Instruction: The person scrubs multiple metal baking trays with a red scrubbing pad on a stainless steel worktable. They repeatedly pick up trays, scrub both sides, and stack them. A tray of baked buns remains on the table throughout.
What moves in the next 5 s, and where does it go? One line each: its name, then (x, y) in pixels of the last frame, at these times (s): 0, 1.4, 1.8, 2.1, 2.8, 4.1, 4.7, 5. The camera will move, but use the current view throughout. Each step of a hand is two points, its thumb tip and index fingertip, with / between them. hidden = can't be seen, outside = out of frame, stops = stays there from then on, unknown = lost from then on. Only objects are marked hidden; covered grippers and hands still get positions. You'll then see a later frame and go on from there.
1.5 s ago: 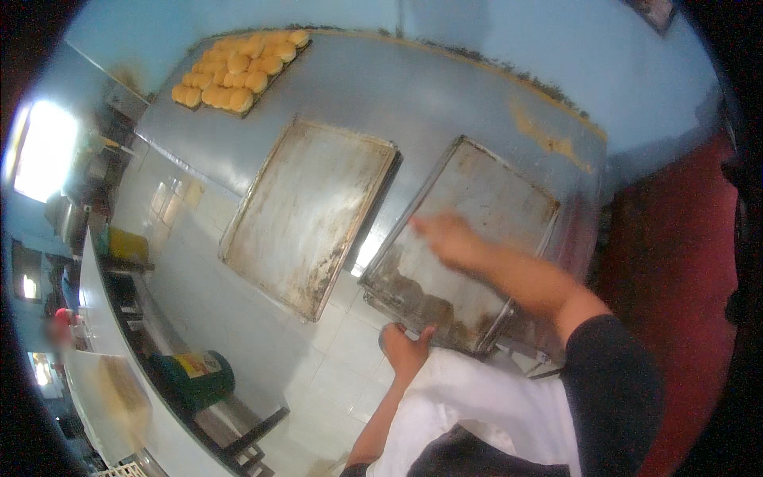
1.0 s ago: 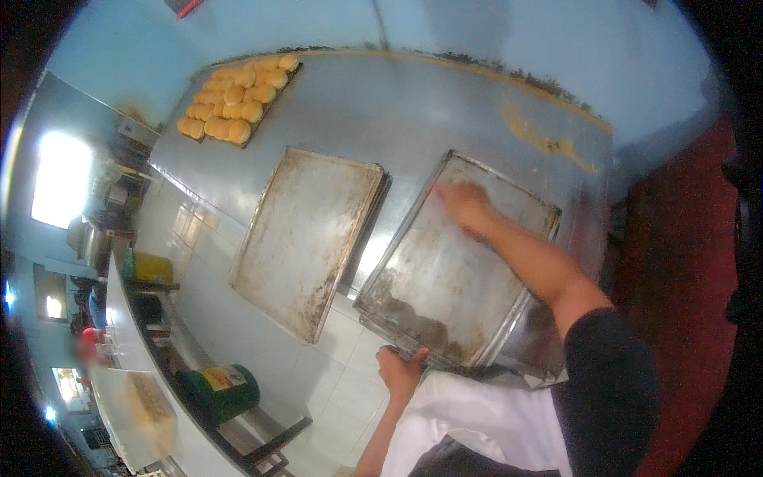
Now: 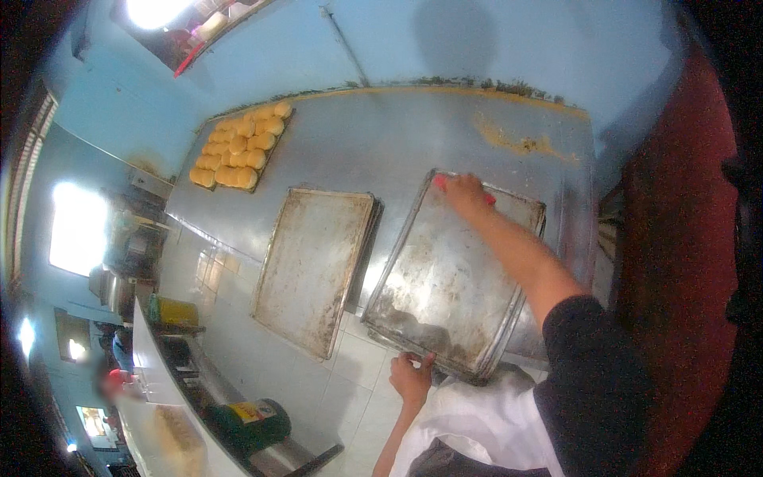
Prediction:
red plastic scraper: (459, 188) (484, 195) (488, 206) (539, 131) (454, 191) (437, 309) (491, 195) (410, 343)
metal baking tray with a dark stain at one end: (455, 272) (447, 268) (436, 269) (428, 246) (378, 229) (306, 282) stops
metal baking tray with dark speckles: hidden hidden hidden hidden (489, 329) (455, 270) (450, 271) (449, 259)
left hand: (432, 357)/(413, 363) (411, 342)/(416, 348) (395, 323)/(402, 320) (373, 293)/(388, 279) (346, 327)/(353, 309) (431, 349)/(425, 348) (431, 354)/(426, 358) (428, 356)/(423, 359)
right hand: (433, 208)/(442, 207) (484, 199)/(487, 200) (488, 206)/(493, 198) (543, 135)/(552, 121) (451, 192)/(461, 163) (452, 314)/(453, 305) (484, 213)/(491, 211) (418, 338)/(423, 330)

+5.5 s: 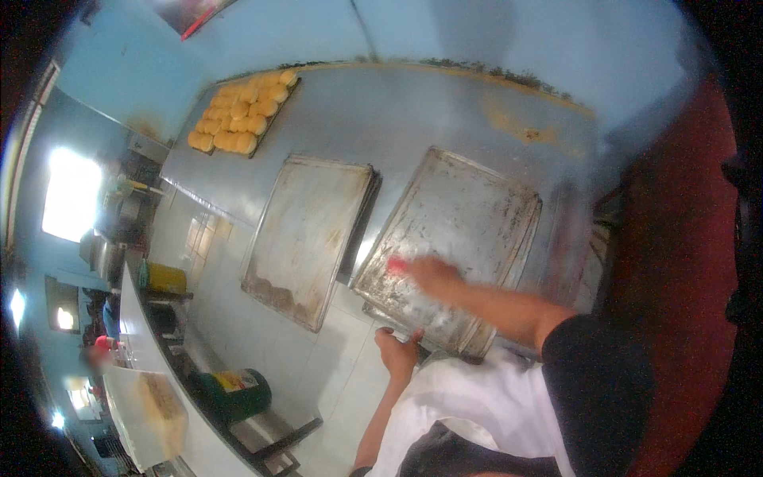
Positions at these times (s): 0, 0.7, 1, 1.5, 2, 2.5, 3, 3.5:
red plastic scraper: (402, 267) (518, 144) (639, 141) (486, 224) (473, 269) (482, 229) (475, 205) (405, 246)
metal baking tray with dark speckles: (451, 248) (438, 237) (422, 191) (307, 253) (305, 245) (311, 240) stops
left hand: (419, 331)/(392, 333) (375, 274)/(383, 265) (410, 303)/(406, 280) (265, 306)/(275, 290) (312, 313)/(318, 322) (427, 339)/(428, 343) stops
right hand: (426, 233)/(434, 233) (518, 148)/(526, 139) (617, 134)/(631, 127) (486, 233)/(506, 205) (470, 286)/(476, 268) (490, 240)/(490, 232) (482, 218)/(488, 216) (416, 257)/(422, 252)

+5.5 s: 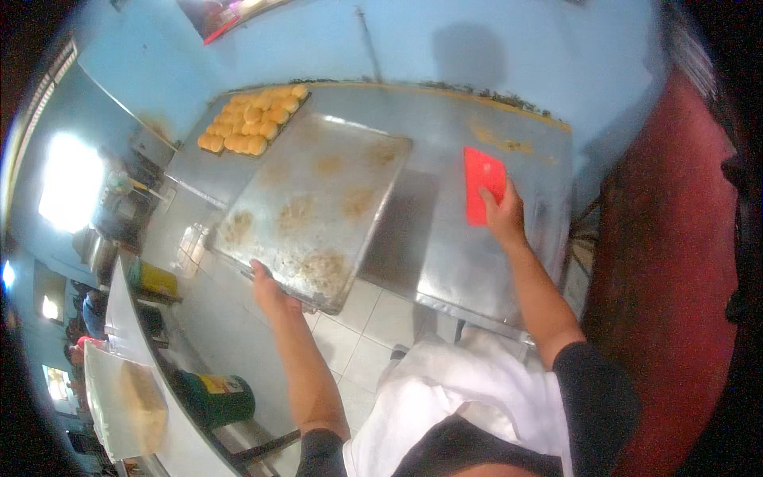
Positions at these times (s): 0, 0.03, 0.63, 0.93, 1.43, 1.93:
red plastic scraper: (483, 184) (482, 192) (382, 263) (368, 241) (419, 134) (358, 150)
left hand: (254, 259)/(270, 252) (253, 264)/(268, 256) (268, 274)/(266, 276) (271, 335)/(268, 338) (318, 386)/(305, 397) (305, 373)/(286, 379)
right hand: (481, 187)/(494, 176) (480, 195)/(493, 183) (396, 274)/(389, 264) (372, 250)/(371, 243) (417, 141)/(419, 133) (367, 156)/(367, 156)

